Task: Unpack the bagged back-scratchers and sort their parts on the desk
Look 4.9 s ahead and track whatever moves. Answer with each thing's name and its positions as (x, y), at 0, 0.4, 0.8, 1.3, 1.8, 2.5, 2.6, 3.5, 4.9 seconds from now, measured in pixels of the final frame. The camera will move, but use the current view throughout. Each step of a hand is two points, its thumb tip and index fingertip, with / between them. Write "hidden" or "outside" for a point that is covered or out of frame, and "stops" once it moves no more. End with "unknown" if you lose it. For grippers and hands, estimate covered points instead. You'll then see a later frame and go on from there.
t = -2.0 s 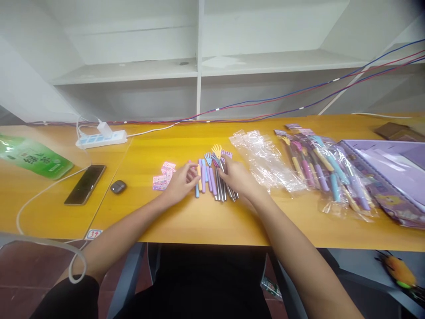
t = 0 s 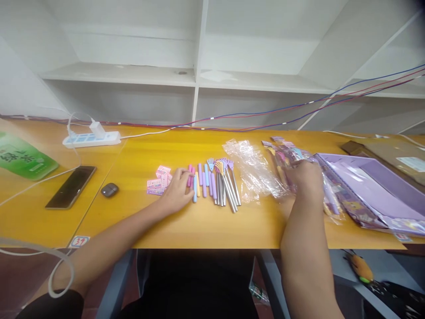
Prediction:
back-scratcher with blue claw and metal shaft: hidden hidden hidden (324, 148) (309, 117) (183, 180) (189, 186) (188, 190) (191, 187)
blue handle grip: hidden hidden hidden hidden hidden (168, 215) (165, 219) (163, 223) (163, 227)
clear bag of blue scratcher: hidden hidden (315, 167) (325, 135) (319, 98) (178, 191) (179, 198) (177, 205) (174, 214)
pink paper label: hidden hidden hidden (325, 123) (337, 63) (187, 156) (200, 165) (197, 170) (195, 173)
left hand: (190, 188)/(196, 178) (189, 187)/(194, 177) (189, 187)/(193, 177) (188, 188)/(193, 178) (194, 184)/(197, 181) (196, 187)/(195, 180) (196, 195)/(200, 186) (198, 182)/(201, 179) (198, 189)/(201, 191)

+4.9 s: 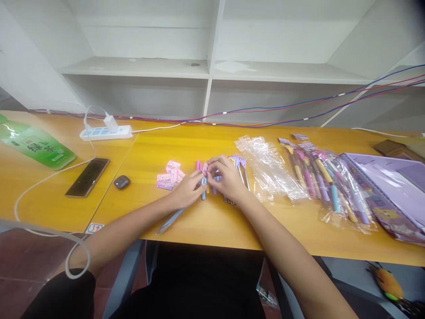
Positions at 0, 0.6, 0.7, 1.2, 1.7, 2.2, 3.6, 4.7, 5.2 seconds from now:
back-scratcher with blue claw and metal shaft: (200, 183) (200, 183) (200, 181) (197, 185) (196, 185) (197, 186) (204, 211) (228, 154) (241, 151)
blue handle grip: (171, 221) (166, 217) (166, 217) (167, 216) (168, 215) (169, 214) (167, 222) (206, 178) (216, 172)
clear bag of blue scratcher: (183, 208) (180, 206) (180, 206) (182, 201) (182, 201) (183, 202) (189, 216) (231, 148) (246, 145)
pink paper label: (205, 168) (209, 167) (209, 168) (209, 169) (210, 169) (211, 170) (193, 172) (172, 167) (172, 167)
left hand: (208, 185)/(211, 187) (207, 185)/(210, 186) (205, 183)/(210, 185) (204, 182)/(211, 181) (204, 181)/(210, 180) (204, 182)/(211, 183) (213, 212)/(225, 214) (205, 178)/(205, 166) (204, 173)/(204, 171)
right hand: (208, 173)/(208, 174) (211, 175)/(212, 175) (212, 174)/(215, 174) (216, 164)/(218, 157) (208, 177)/(213, 159) (220, 159)/(223, 157) (202, 170)/(199, 167) (216, 159)/(219, 165) (230, 153)/(233, 158)

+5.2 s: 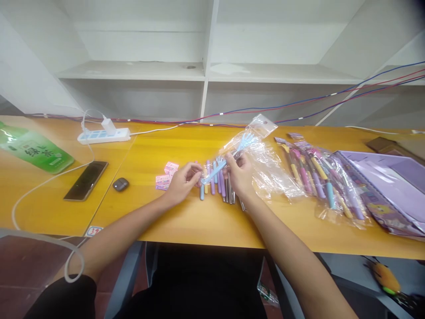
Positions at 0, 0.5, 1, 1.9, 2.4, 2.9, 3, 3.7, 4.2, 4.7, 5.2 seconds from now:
back-scratcher with blue claw and metal shaft: (237, 152) (243, 152) (239, 157) (220, 156) (227, 176) (219, 147) (226, 155) (223, 160) (236, 157) (281, 152) (228, 169)
blue handle grip: (214, 172) (218, 169) (206, 164) (192, 157) (191, 166) (185, 153) (194, 159) (207, 173) (220, 178) (209, 188) (203, 179)
clear bag of blue scratcher: (242, 145) (245, 147) (237, 154) (278, 147) (261, 147) (264, 161) stops
left hand: (201, 174)/(202, 171) (202, 179)/(202, 178) (198, 169)/(197, 167) (182, 155)/(181, 161) (184, 157)/(183, 164) (179, 155)/(178, 163) (187, 159)/(184, 165) (204, 175)/(202, 181) (211, 177)/(204, 188) (212, 181)/(211, 193) (200, 175)/(202, 172)
right hand: (226, 153)/(230, 159) (234, 149)/(238, 156) (242, 147)/(231, 153) (313, 134)/(287, 135) (270, 139)/(272, 144) (222, 155)/(223, 156) (221, 150)/(219, 158) (206, 161)/(214, 181) (225, 157)/(236, 175) (281, 136)/(279, 151) (223, 162)/(230, 170)

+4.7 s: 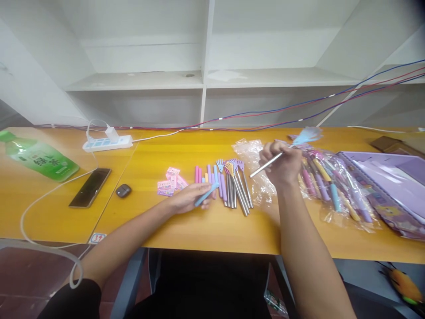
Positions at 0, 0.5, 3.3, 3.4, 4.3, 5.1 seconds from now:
back-scratcher with blue claw and metal shaft: (279, 156) (229, 173) (223, 187) stops
blue handle grip: (207, 194) (202, 184) (199, 196) stops
pink back-scratcher: hidden hidden (379, 106) (355, 119) (191, 206) (185, 212)
clear bag of pink scratcher: hidden hidden (419, 70) (384, 89) (191, 197) (185, 209)
pink paper label: hidden hidden outside outside (196, 163) (201, 175)
left hand: (212, 186)/(212, 198) (201, 180)/(202, 176) (201, 186)/(207, 187) (202, 185)/(206, 186) (197, 174)/(196, 170) (205, 185)/(206, 183)
right hand: (278, 140)/(278, 154) (223, 167)/(230, 174) outside/(396, 104) unknown

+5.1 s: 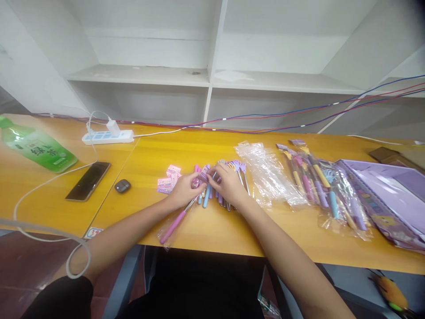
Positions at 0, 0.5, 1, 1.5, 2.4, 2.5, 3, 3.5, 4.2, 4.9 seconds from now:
pink back-scratcher: (185, 211) (186, 214) (180, 213) (180, 212) (178, 215) (176, 217) (179, 220) (199, 201) (227, 163) (226, 162)
clear bag of pink scratcher: (186, 207) (189, 211) (181, 212) (183, 211) (183, 213) (184, 215) (188, 214) (201, 193) (241, 158) (255, 157)
pink paper label: (204, 175) (206, 177) (207, 178) (206, 178) (218, 165) (219, 166) (181, 182) stops
left hand: (207, 185)/(208, 183) (208, 188)/(209, 185) (203, 192)/(207, 186) (204, 186)/(208, 176) (202, 190)/(208, 184) (205, 199)/(212, 195) (209, 205)/(219, 194) (200, 174)/(195, 159) (205, 178)/(202, 177) (201, 176)/(196, 178)
right hand: (208, 175)/(208, 176) (210, 177)/(210, 178) (214, 178)/(217, 179) (216, 170)/(216, 167) (223, 162)/(224, 167) (222, 161)/(223, 167) (212, 169)/(205, 174) (196, 191)/(199, 187) (240, 152)/(246, 158) (263, 146)/(261, 153)

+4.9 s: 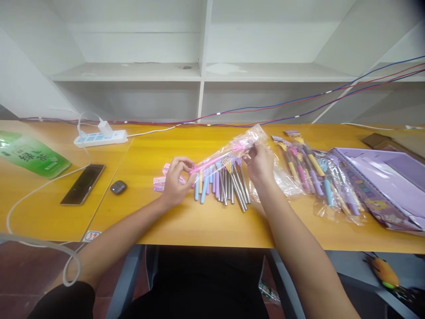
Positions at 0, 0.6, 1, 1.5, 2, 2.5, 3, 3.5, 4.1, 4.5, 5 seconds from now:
pink back-scratcher: (220, 157) (199, 157) (204, 169) (204, 174) (204, 174) (203, 174) (201, 171) (214, 168) (215, 172) (224, 176) (218, 169)
clear bag of pink scratcher: (232, 150) (281, 141) (298, 131) (280, 142) (269, 149) (264, 166) stops
left hand: (195, 173)/(191, 175) (185, 164)/(177, 172) (202, 191)/(199, 191) (201, 194)/(208, 193) (201, 195)/(207, 194) (200, 193)/(206, 194) (196, 182)/(202, 185) (193, 182)/(204, 190) (204, 182)/(203, 187) (214, 185)/(199, 201) (207, 183)/(201, 191)
right hand: (256, 139)/(255, 146) (273, 139)/(281, 139) (288, 131)/(290, 137) unknown

